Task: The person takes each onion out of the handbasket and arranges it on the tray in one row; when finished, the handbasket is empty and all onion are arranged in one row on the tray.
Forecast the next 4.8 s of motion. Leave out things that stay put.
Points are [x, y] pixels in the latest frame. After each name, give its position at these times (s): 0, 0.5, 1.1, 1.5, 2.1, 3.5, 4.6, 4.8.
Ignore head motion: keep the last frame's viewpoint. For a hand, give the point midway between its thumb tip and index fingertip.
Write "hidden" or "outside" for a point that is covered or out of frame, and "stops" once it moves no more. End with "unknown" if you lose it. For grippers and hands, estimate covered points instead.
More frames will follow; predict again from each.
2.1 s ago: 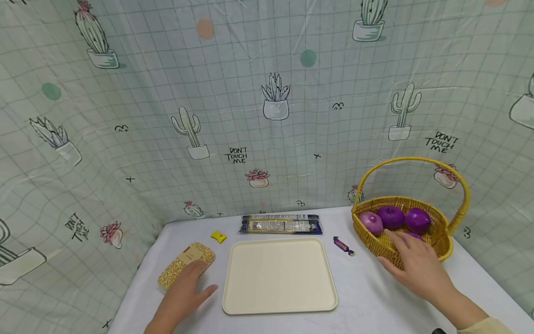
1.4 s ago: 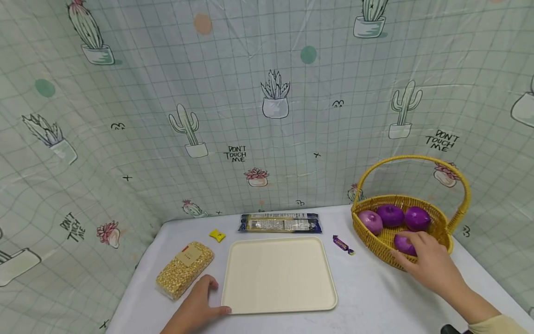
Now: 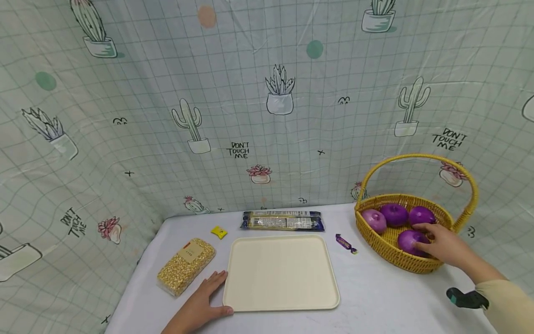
dark purple onion: [411, 242] [411, 241] [410, 241] [409, 240] [408, 237] [394, 231] [363, 238] [357, 241]
right hand: [412, 234] [409, 237] [406, 238] [405, 238] [405, 235] [389, 229] [360, 235] [352, 238]

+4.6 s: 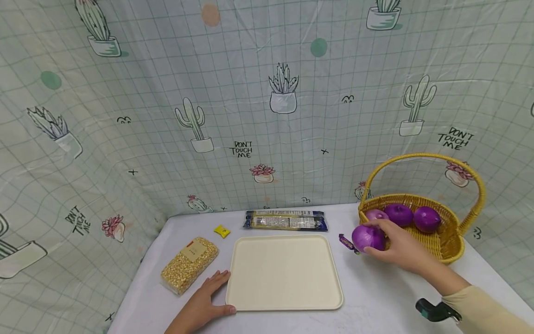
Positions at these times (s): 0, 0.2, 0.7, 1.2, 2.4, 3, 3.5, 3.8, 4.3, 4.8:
dark purple onion: [367, 238] [361, 241] [340, 250] [327, 257] [297, 258] [281, 256] [270, 253] [264, 249] [256, 244] [251, 245]
right hand: [363, 235] [356, 238] [337, 249] [323, 256] [294, 255] [280, 254] [268, 250] [264, 246] [257, 242] [251, 242]

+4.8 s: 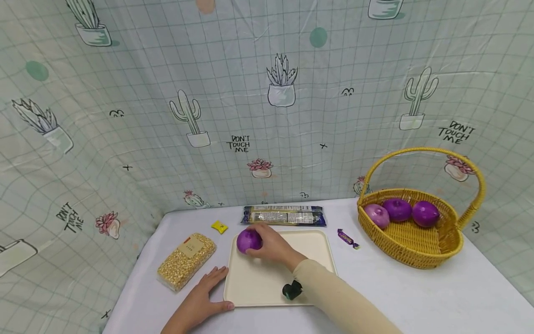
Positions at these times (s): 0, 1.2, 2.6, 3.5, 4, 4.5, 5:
right hand: [249, 238] [247, 240] [264, 239] [278, 245] [285, 248] [299, 248] [320, 239]

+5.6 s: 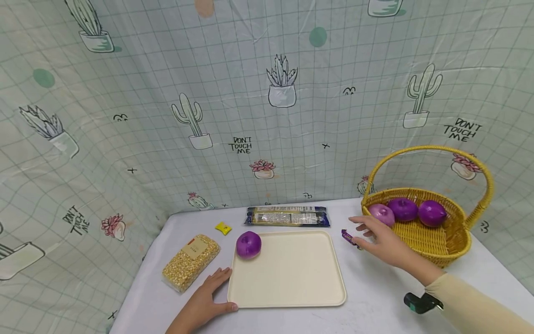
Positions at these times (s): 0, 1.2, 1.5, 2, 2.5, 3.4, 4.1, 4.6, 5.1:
right hand: [351, 228] [385, 208] [385, 209] [376, 213] [380, 216] [381, 217] [385, 216] stops

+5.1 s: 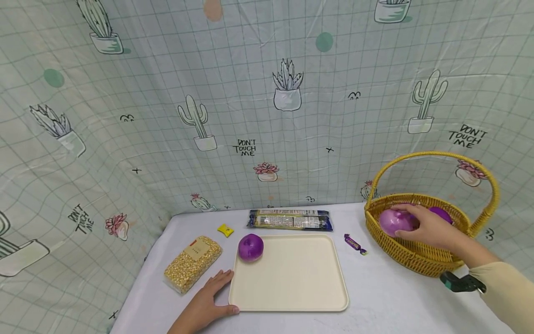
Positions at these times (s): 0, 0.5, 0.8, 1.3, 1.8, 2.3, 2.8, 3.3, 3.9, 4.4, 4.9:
light purple onion: [395, 222] [384, 226] [374, 232] [358, 245] [339, 252] [322, 253] [303, 249] [290, 245] [280, 245] stops
right hand: [391, 221] [381, 226] [371, 232] [356, 245] [338, 251] [321, 251] [303, 248] [289, 244] [280, 243] [279, 240] [277, 240]

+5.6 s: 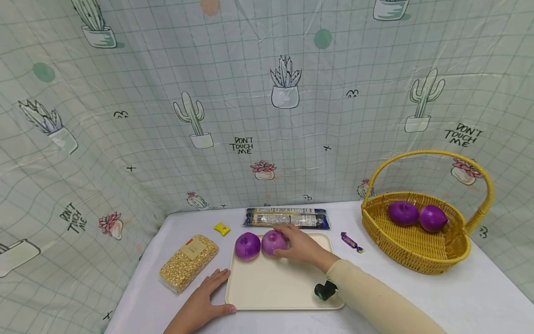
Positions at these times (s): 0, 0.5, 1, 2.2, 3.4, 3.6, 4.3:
right hand: [275, 238] [276, 238] [281, 237] [316, 240] [376, 223] [386, 220] [408, 210]

